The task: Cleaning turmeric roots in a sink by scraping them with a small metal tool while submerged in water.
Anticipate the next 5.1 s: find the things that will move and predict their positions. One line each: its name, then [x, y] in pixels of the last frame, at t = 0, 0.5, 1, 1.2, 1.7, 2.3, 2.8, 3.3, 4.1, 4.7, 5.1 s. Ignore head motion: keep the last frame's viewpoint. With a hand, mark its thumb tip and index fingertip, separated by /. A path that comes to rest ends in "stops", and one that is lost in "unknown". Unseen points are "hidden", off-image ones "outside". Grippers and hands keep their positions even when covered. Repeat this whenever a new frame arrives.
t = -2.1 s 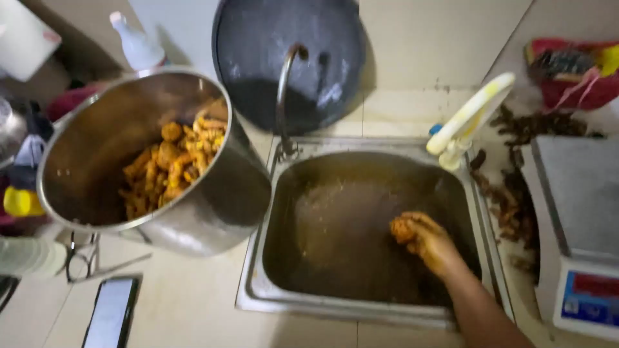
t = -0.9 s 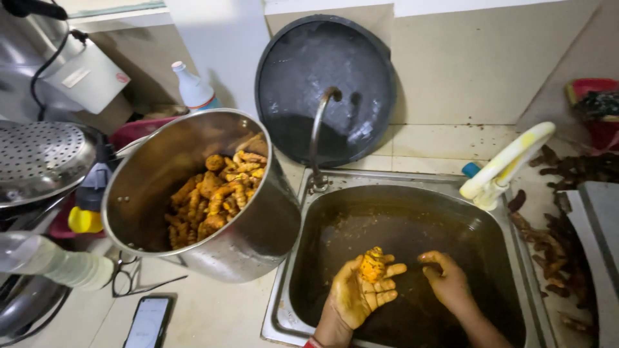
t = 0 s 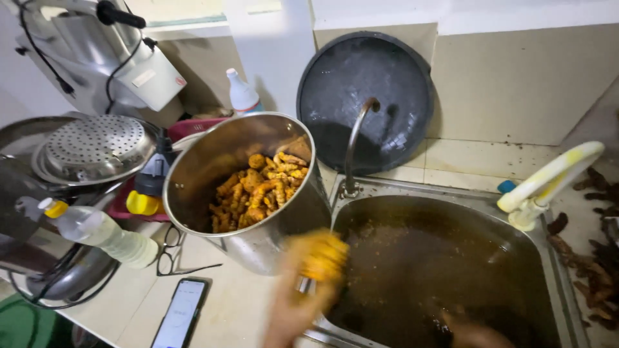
peeled orange turmeric root: [324, 257] [221, 219] stops
bunch of muddy turmeric roots: hidden hidden hidden hidden hidden hidden hidden [401, 321] [407, 312] [412, 304] [393, 286]
left hand: [328, 277]/[317, 237] [338, 232]/[341, 221] [388, 275]/[371, 255] [380, 271]/[372, 263] [377, 268]/[376, 265] [429, 243]/[424, 236] [366, 253]/[358, 252] [405, 302]/[393, 297] [382, 257]/[371, 262] [412, 276]/[408, 274] [401, 265]/[400, 266]
right hand: [441, 331]/[430, 302] [435, 315]/[434, 309] [432, 327]/[426, 320] [435, 307]/[438, 301] outside/[342, 338] [298, 335]/[285, 332] [434, 287]/[429, 286] [407, 299]/[420, 314] [443, 276]/[454, 296] [433, 268]/[415, 273] [426, 283]/[421, 269]

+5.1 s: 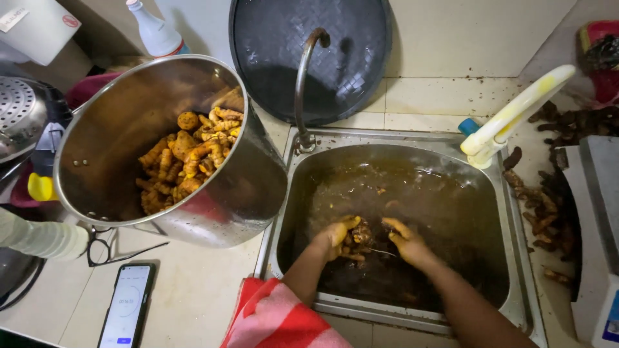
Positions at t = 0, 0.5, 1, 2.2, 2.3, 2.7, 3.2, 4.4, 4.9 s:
bunch of muddy turmeric roots: [356, 241] [363, 252] hidden hidden hidden hidden hidden hidden hidden
dark unpeeled turmeric root: hidden [388, 238] [412, 223] [416, 218] [417, 214] [419, 215] [416, 218] [417, 222] [422, 226]
small metal scraping tool: [381, 252] [381, 252] [381, 252] [392, 220] [394, 215] [407, 228] [400, 222] [409, 227] [413, 226]
left hand: [363, 220]/[363, 219] [377, 256]/[380, 231] [349, 230]/[346, 221] [386, 221]/[384, 222] [390, 220]/[389, 223] [396, 232]/[394, 242] [393, 229]/[395, 231] [397, 231]/[397, 240] [397, 228]/[402, 236]
right hand: [388, 232]/[383, 218] [380, 243]/[378, 227] [419, 211]/[405, 219] [423, 207]/[413, 204] [428, 207]/[420, 202] [409, 230]/[419, 201] [402, 233]/[411, 201] [397, 227]/[408, 212] [403, 222]/[411, 223]

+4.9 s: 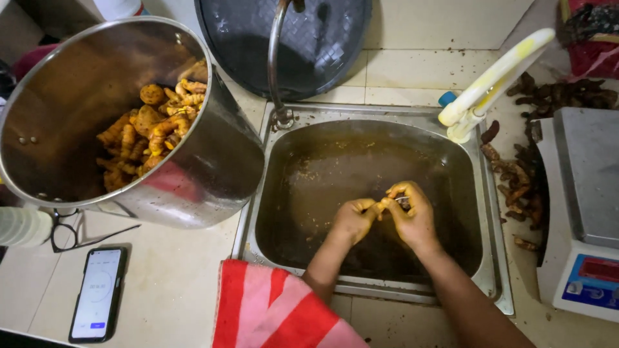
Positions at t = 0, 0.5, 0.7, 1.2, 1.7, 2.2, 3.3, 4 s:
dark unpeeled turmeric root: [402, 202] [411, 192] [408, 186] [397, 197] [409, 200] [401, 193] [402, 197] [409, 188]
small metal scraping tool: [393, 201] [400, 189] [383, 182] [392, 204] [395, 195] [382, 190] [396, 204] [385, 184]
left hand: [378, 204]/[383, 213] [391, 199]/[400, 200] [377, 190]/[386, 194] [382, 207]/[385, 213] [384, 201]/[387, 213] [375, 193]/[382, 201] [380, 207]/[383, 216] [381, 191]/[387, 204]
right hand: [384, 198]/[391, 198] [395, 191]/[406, 175] [398, 192]/[404, 175] [387, 207]/[389, 186] [387, 195]/[397, 195] [394, 200]/[399, 178] [384, 197]/[394, 189] [395, 197]/[409, 179]

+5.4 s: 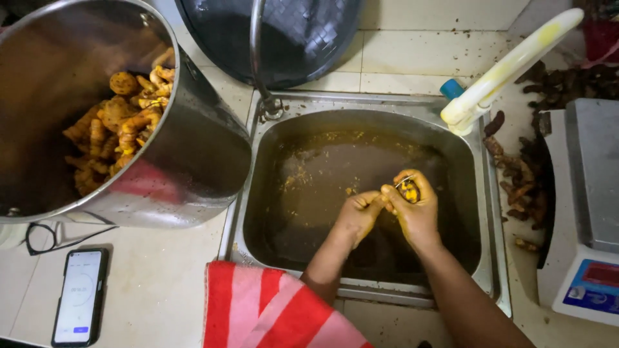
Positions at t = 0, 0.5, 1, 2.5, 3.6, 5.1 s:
dark unpeeled turmeric root: [409, 189] [408, 194] [405, 186] [424, 199] [404, 186] [434, 193]
small metal scraping tool: [398, 186] [398, 197] [384, 179] [400, 209] [389, 174] [425, 187]
left hand: [388, 197]/[393, 202] [390, 205]/[392, 213] [377, 188]/[386, 199] [387, 215]/[380, 226] [375, 189]/[380, 184] [403, 206]/[413, 201]
right hand: [385, 187]/[395, 180] [384, 200]/[393, 189] [392, 190]/[402, 167] [403, 215]/[403, 184] [400, 197]/[407, 170] [410, 188]/[420, 178]

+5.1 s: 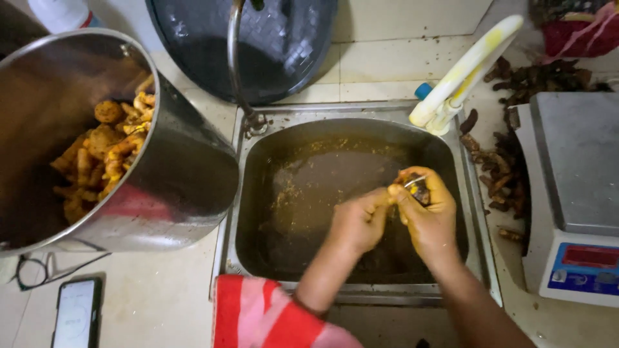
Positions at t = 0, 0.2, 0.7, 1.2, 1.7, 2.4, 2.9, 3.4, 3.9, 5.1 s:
dark unpeeled turmeric root: [416, 189] [413, 194] [424, 181] [383, 207] [391, 186] [393, 187] [387, 192] [392, 194] [393, 194] [385, 198]
small metal scraping tool: [407, 185] [393, 203] [408, 176] [300, 226] [389, 195] [387, 187] [389, 194] [390, 201] [390, 202] [352, 165]
left hand: [388, 204]/[397, 199] [381, 211]/[389, 214] [393, 189]/[398, 187] [355, 210]/[353, 209] [376, 200]/[382, 206] [376, 196]/[378, 202] [378, 210]/[382, 216] [380, 206]/[382, 213] [377, 203]/[378, 213] [351, 186]/[349, 182]
right hand: [393, 187]/[401, 176] [386, 209]/[392, 182] [398, 176]/[411, 169] [376, 218]/[378, 202] [377, 207]/[378, 170] [378, 189]/[384, 177] [378, 199]/[375, 181] [378, 206]/[378, 184] [373, 204]/[376, 186] [386, 190]/[377, 185]

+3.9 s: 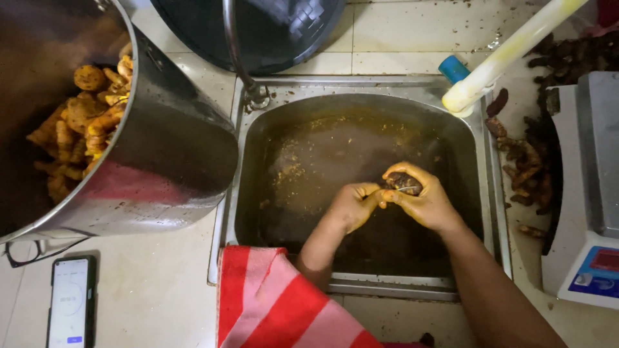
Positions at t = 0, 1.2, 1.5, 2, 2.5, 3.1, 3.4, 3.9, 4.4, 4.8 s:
dark unpeeled turmeric root: [404, 184] [393, 185] [402, 175] [404, 167] [407, 171] [410, 165] [409, 169] [413, 166] [411, 168] [418, 169]
small metal scraping tool: [399, 190] [359, 148] [369, 153] [390, 177] [392, 181] [395, 172] [395, 175] [394, 170] [396, 172] [404, 171]
left hand: [385, 191]/[386, 202] [357, 171]/[355, 166] [359, 169]/[366, 166] [378, 184]/[379, 193] [378, 188]/[377, 199] [380, 181]/[377, 195] [379, 182]/[376, 195] [383, 181]/[381, 194] [379, 183]/[379, 194] [386, 180]/[383, 191]
right hand: [382, 194]/[385, 174] [395, 177]/[386, 171] [412, 167]/[400, 158] [390, 182]/[397, 157] [388, 178]/[399, 162] [392, 169]/[409, 153] [389, 171]/[404, 158] [394, 166]/[412, 155] [391, 169]/[406, 161] [400, 165]/[416, 160]

